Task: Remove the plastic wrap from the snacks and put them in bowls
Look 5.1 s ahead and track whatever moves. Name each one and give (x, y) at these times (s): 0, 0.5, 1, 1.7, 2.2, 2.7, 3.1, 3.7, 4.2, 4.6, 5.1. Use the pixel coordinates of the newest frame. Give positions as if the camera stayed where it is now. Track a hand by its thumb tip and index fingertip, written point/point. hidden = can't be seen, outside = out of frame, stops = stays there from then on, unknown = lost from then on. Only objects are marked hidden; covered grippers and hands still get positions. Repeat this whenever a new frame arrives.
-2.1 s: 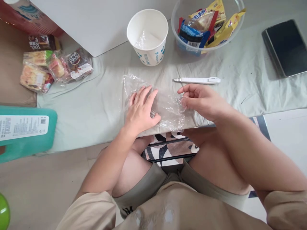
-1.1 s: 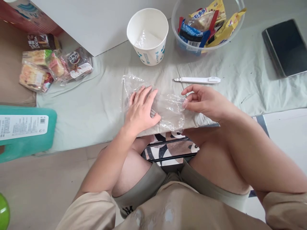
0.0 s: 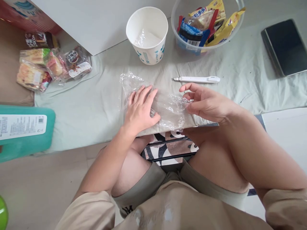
clear plastic wrap sheet: (158, 104) (158, 104) (160, 105) (151, 100) (151, 97) (150, 98) (149, 98) (150, 101) (151, 101) (157, 104) (155, 99)
left hand: (154, 113)/(157, 90) (154, 113)/(157, 91) (154, 112)/(156, 87) (140, 98)/(134, 78) (141, 102)/(139, 79) (141, 103)/(140, 79) (143, 104)/(141, 80) (143, 106)/(145, 82) (116, 85)/(111, 77) (136, 91)/(119, 71) (137, 79)/(113, 52)
right hand: (186, 112)/(183, 92) (181, 105)/(181, 96) (178, 105)/(179, 93) (181, 99)/(185, 88) (179, 97)/(180, 90) (176, 105)/(179, 84) (185, 108)/(184, 88) (189, 103)/(186, 95) (170, 120)/(161, 119) (168, 125)/(162, 122) (167, 125)/(160, 122)

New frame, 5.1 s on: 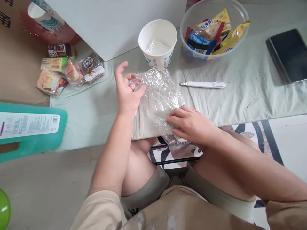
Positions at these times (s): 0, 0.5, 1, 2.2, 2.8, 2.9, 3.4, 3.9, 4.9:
clear plastic wrap sheet: (162, 102) (164, 106) (169, 105) (173, 111) (175, 107) (175, 109) (174, 104) (170, 94) (173, 98)
left hand: (145, 83)/(126, 58) (140, 86)/(130, 59) (159, 89)/(155, 90) (164, 92)/(159, 93) (157, 88)/(151, 82) (160, 91)/(154, 80) (157, 89)/(157, 78) (154, 87)/(154, 78) (157, 93)/(157, 93)
right hand: (173, 128)/(166, 124) (169, 105)/(171, 97) (178, 92)/(183, 97) (185, 97)/(186, 96) (187, 87)/(191, 95) (186, 88)/(190, 96) (187, 88)/(190, 93) (177, 96)/(184, 81) (186, 91)/(188, 96)

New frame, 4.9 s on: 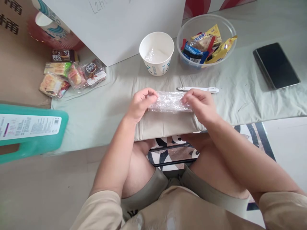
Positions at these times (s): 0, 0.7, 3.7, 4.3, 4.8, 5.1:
clear plastic wrap sheet: (94, 73) (94, 73) (104, 84) (163, 91) (156, 88) (164, 86)
pink and brown snack packet: (94, 72) (94, 72) (105, 84) (163, 91) (156, 88) (163, 87)
white utility knife: (199, 89) (199, 89) (199, 89) (201, 88) (192, 88) (177, 90)
left hand: (156, 97)/(156, 97) (172, 103)/(170, 100) (107, 90)/(112, 85) (164, 95)/(155, 86) (161, 92)/(150, 83) (169, 94)/(158, 85)
right hand: (182, 96)/(184, 100) (170, 106)/(172, 103) (161, 101)/(162, 98) (183, 95)/(182, 87) (188, 91)/(188, 92) (174, 93)/(175, 101)

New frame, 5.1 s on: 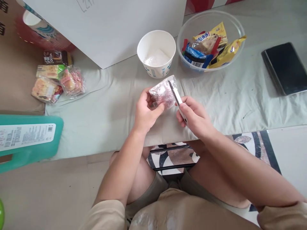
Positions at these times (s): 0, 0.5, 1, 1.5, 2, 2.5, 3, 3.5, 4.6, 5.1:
clear plastic wrap sheet: (164, 93) (156, 91) (156, 100) (158, 102) (165, 106) (169, 106) (170, 106) (167, 107) (163, 114) (163, 116)
pink and brown snack packet: (163, 94) (157, 91) (157, 102) (157, 104) (164, 109) (166, 109) (165, 108) (165, 114) (165, 114) (167, 113)
white utility knife: (178, 102) (177, 114) (196, 96) (203, 93) stops
left hand: (169, 103)/(157, 91) (156, 94)/(148, 86) (155, 102)/(142, 99) (158, 107)/(152, 101) (154, 100)/(151, 105) (161, 107)/(156, 98) (130, 100)/(129, 98) (140, 108)/(141, 111) (131, 87)/(129, 91) (162, 90)/(167, 95)
right hand: (174, 102)/(175, 109) (170, 116)/(173, 125) (193, 97)/(191, 94) (179, 104)/(172, 92) (173, 111)/(166, 96) (186, 106)/(184, 107) (211, 98)/(202, 103) (194, 108)/(193, 111) (177, 116)/(171, 102) (166, 120)/(158, 102)

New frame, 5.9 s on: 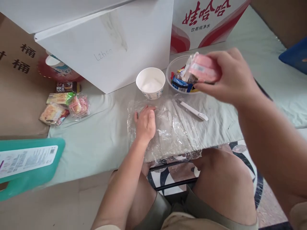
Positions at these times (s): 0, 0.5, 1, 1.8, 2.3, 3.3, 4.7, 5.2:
clear plastic wrap sheet: (164, 131) (164, 131) (164, 131) (163, 132) (164, 136) (162, 130) (159, 145) (161, 144)
pink and brown snack packet: (202, 69) (187, 68) (191, 66) stops
left hand: (151, 109)/(158, 110) (152, 108)/(159, 111) (150, 116)/(158, 114) (137, 112)/(128, 101) (129, 113)/(128, 112) (138, 117)/(132, 117) (134, 142)/(132, 148) (135, 137)/(132, 143)
right hand: (191, 89)/(197, 64) (185, 70)/(183, 67) (180, 112)/(187, 98) (187, 115)/(185, 117) (194, 111)/(192, 113) (199, 117)/(193, 121) (185, 174)/(189, 178) (179, 165)/(181, 168)

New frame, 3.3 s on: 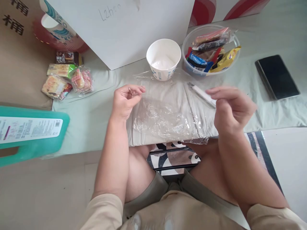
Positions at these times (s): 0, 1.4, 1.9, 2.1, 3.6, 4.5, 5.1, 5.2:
clear plastic wrap sheet: (170, 112) (164, 129) (165, 128) (165, 128) (169, 103) (171, 112) (168, 118) (170, 117)
left hand: (144, 96)/(138, 96) (138, 122)/(136, 128) (140, 118)/(136, 123) (148, 118)/(144, 122) (165, 105)/(166, 101) (162, 102)/(161, 108) (160, 103)/(158, 91) (159, 102)/(156, 88)
right hand: (217, 98)/(208, 102) (188, 157)/(192, 161) (182, 149)/(183, 152) (183, 147)/(181, 149) (178, 104)/(175, 100) unknown

